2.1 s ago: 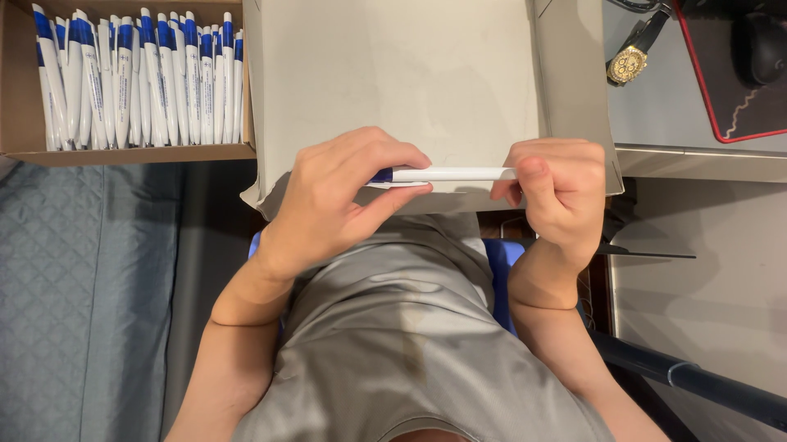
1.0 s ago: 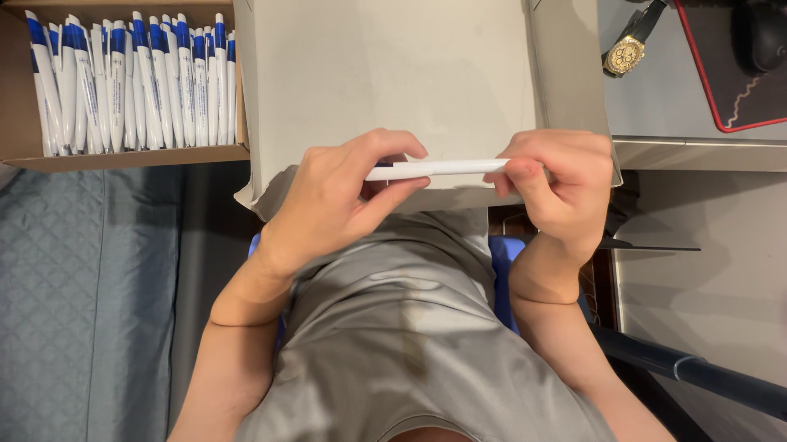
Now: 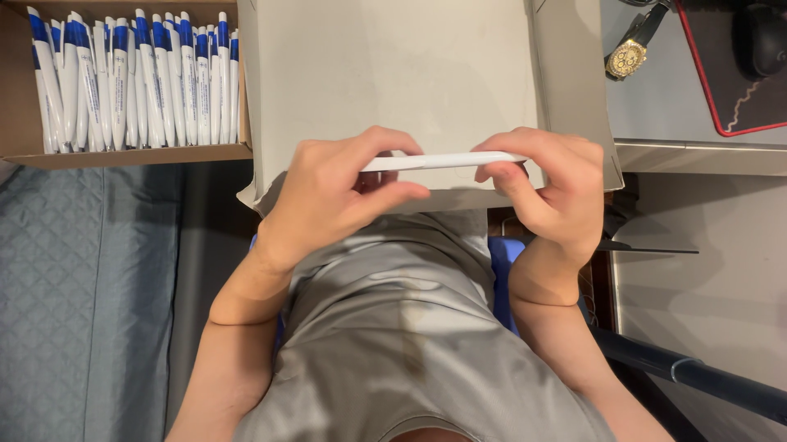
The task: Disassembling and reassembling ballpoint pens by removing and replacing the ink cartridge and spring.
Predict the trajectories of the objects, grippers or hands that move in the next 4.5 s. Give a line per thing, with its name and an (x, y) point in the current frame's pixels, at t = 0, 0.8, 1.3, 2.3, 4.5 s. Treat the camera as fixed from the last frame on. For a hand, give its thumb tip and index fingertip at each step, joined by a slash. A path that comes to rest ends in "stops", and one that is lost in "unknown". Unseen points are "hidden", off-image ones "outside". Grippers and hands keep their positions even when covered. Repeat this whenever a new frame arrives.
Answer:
left hand: (426, 189)/(411, 159) (415, 171)/(406, 165) (424, 186)/(410, 155) (382, 154)/(367, 133) unknown
right hand: (494, 155)/(480, 161) (492, 174)/(479, 151) (495, 161)/(487, 167) (510, 159)/(489, 169) (503, 144)/(487, 161)

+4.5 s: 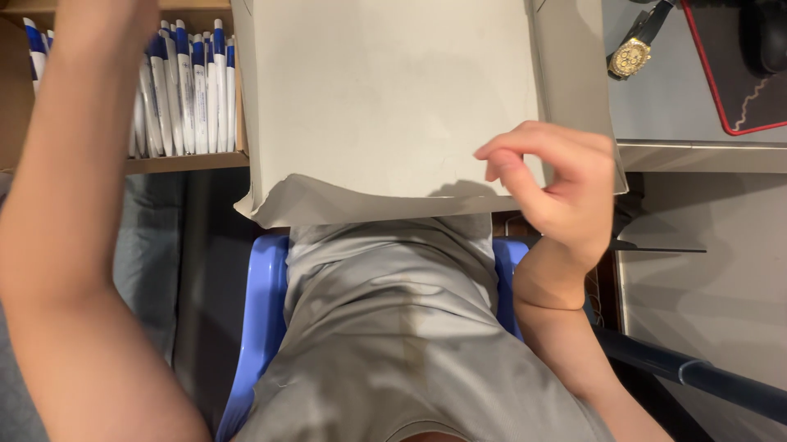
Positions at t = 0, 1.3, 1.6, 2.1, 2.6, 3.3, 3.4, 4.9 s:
right hand: (499, 146)/(483, 163) (446, 277)/(474, 267) (438, 288)/(445, 267) (558, 268)/(510, 275) (561, 255)/(513, 273) (492, 163)/(488, 206) (467, 151)/(454, 169) (508, 108)/(519, 130)

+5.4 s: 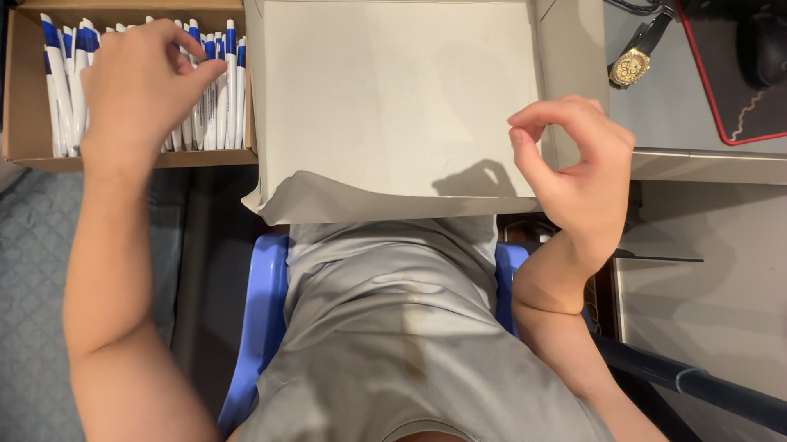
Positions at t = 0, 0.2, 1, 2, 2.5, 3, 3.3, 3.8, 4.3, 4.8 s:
white and blue ballpoint pen: (231, 85) (231, 85) (231, 85) (325, 132) (409, 174) (446, 159) (453, 155) (459, 159) stops
left hand: (215, 62)/(198, 65) (191, 40)/(168, 33) (240, 54)/(222, 41) outside/(91, 48) (352, 179)/(340, 163) (391, 160)/(383, 148) (384, 157)/(393, 131) (388, 161)/(392, 138) (384, 156)/(397, 135) (389, 156)/(398, 133)
right hand: (520, 128)/(516, 129) (519, 131)/(515, 134) (503, 136)/(495, 141) (498, 154)/(492, 164) (498, 162)/(501, 135) (506, 162)/(500, 170) (526, 161)/(506, 180) (549, 152)/(509, 188) (559, 148)/(513, 196) (550, 143)/(510, 191)

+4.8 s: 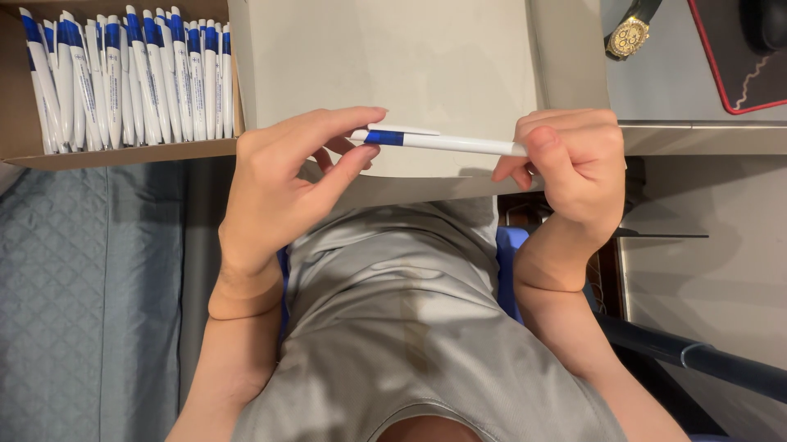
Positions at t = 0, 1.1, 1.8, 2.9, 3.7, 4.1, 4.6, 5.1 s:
left hand: (373, 145)/(380, 121) (367, 150)/(379, 131) (368, 151)/(384, 138) (378, 169)/(384, 183) (364, 157)/(364, 194) (364, 149)/(364, 194) (392, 175)/(389, 120) (380, 162)/(384, 143)
right hand: (537, 124)/(500, 176) (533, 127)/(501, 181) (532, 129)/(514, 186) (528, 136)/(509, 170) (512, 144)/(488, 152) (502, 143)/(484, 144) (523, 141)/(500, 154) (561, 146)/(514, 182)

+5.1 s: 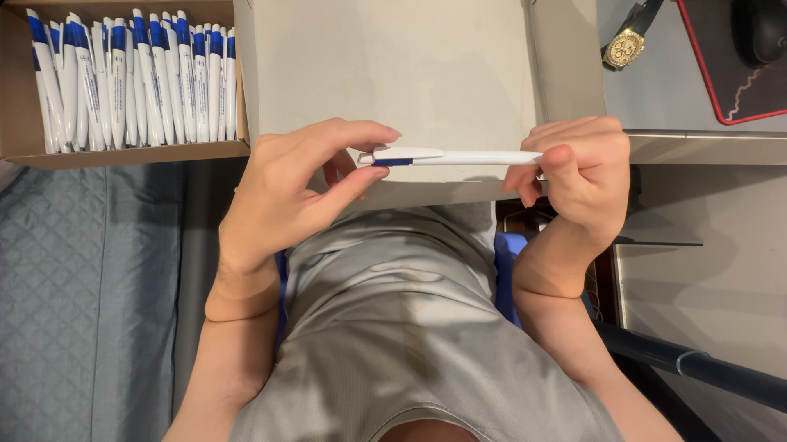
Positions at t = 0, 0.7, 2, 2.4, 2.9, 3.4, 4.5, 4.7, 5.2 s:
left hand: (383, 165)/(387, 146) (382, 168)/(385, 154) (364, 152)/(367, 181) (394, 181)/(387, 136) (383, 166)/(381, 156) (384, 168)/(379, 159) (374, 156)/(380, 169) (396, 180)/(393, 137) (387, 162)/(383, 144)
right hand: (560, 151)/(513, 186) (541, 150)/(510, 185) (500, 146)/(490, 149) (521, 145)/(503, 161) (546, 152)/(516, 184) (519, 148)/(505, 167) (503, 143)/(495, 152) (517, 135)/(506, 154) (544, 145)/(516, 174)

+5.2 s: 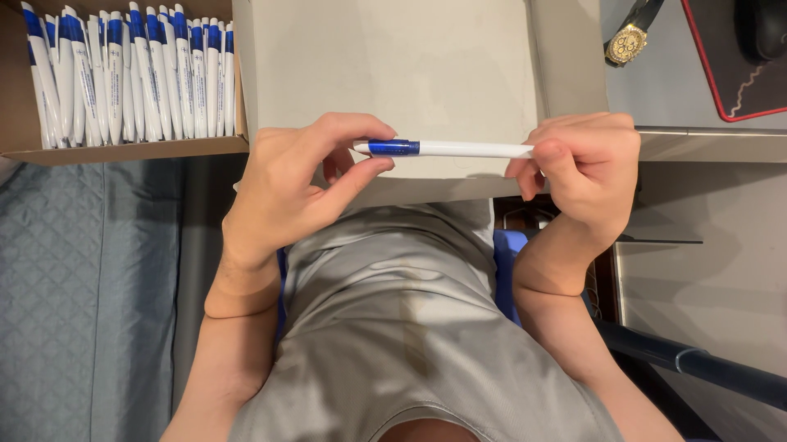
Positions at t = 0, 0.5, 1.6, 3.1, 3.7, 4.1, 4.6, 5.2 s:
white and blue ballpoint pen: (453, 149) (455, 153) (456, 155) (454, 148) (448, 154) (439, 154) (431, 143) (422, 148)
left hand: (386, 159)/(383, 141) (388, 166)/(383, 148) (384, 154)/(377, 170) (394, 158)/(400, 138) (388, 167)/(402, 147) (401, 164)/(389, 152) (402, 152)/(395, 134) (393, 155)/(393, 140)
right hand: (545, 143)/(516, 172) (526, 140)/(511, 166) (506, 143)/(499, 151) (501, 143)/(493, 143) (490, 160)/(477, 147) (492, 151)/(462, 137) (448, 147)/(452, 130) (500, 144)/(436, 138)

